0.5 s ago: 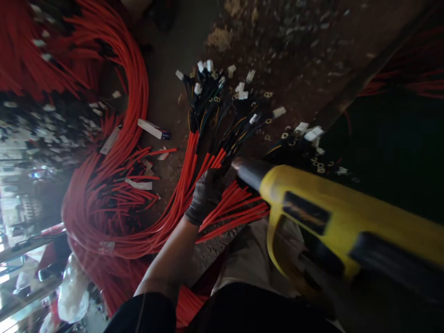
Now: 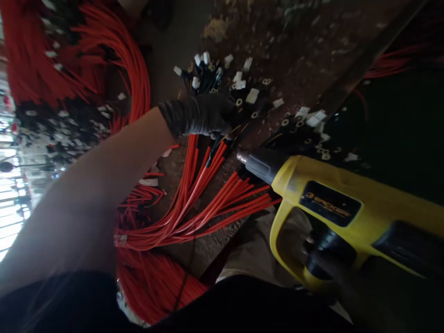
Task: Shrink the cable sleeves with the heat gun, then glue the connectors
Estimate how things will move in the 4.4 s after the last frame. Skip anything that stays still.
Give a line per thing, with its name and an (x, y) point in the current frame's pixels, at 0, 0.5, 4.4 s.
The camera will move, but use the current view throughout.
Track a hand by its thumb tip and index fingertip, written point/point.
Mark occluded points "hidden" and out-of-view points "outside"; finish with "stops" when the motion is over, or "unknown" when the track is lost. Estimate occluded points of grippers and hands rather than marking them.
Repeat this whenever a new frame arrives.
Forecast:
yellow heat gun: hidden (295, 192) (274, 105)
bunch of red cables with connectors: (207, 168) (204, 168) (182, 153)
left hand: (237, 102)/(231, 107) (225, 132)/(226, 127) (190, 152)/(183, 148)

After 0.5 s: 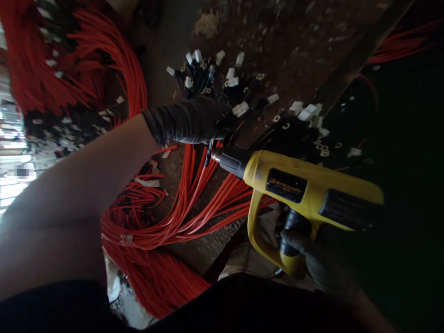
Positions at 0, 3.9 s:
yellow heat gun: (293, 192) (265, 106)
bunch of red cables with connectors: (200, 171) (180, 156)
left hand: (219, 134)/(220, 129) (188, 154)/(181, 150)
right hand: (282, 228)/(287, 220) (246, 155)/(264, 146)

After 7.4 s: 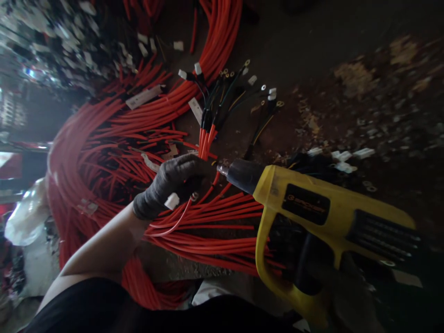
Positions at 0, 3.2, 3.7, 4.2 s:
yellow heat gun: (312, 211) (362, 199) (378, 204) (394, 209)
bunch of red cables with connectors: (196, 180) (202, 162) (204, 160) (208, 161)
left hand: (211, 179)/(214, 175) (232, 163)/(232, 157) (237, 149)/(234, 151) (223, 151)/(226, 146)
right hand: (300, 253)/(309, 233) (324, 235)/(329, 226) unknown

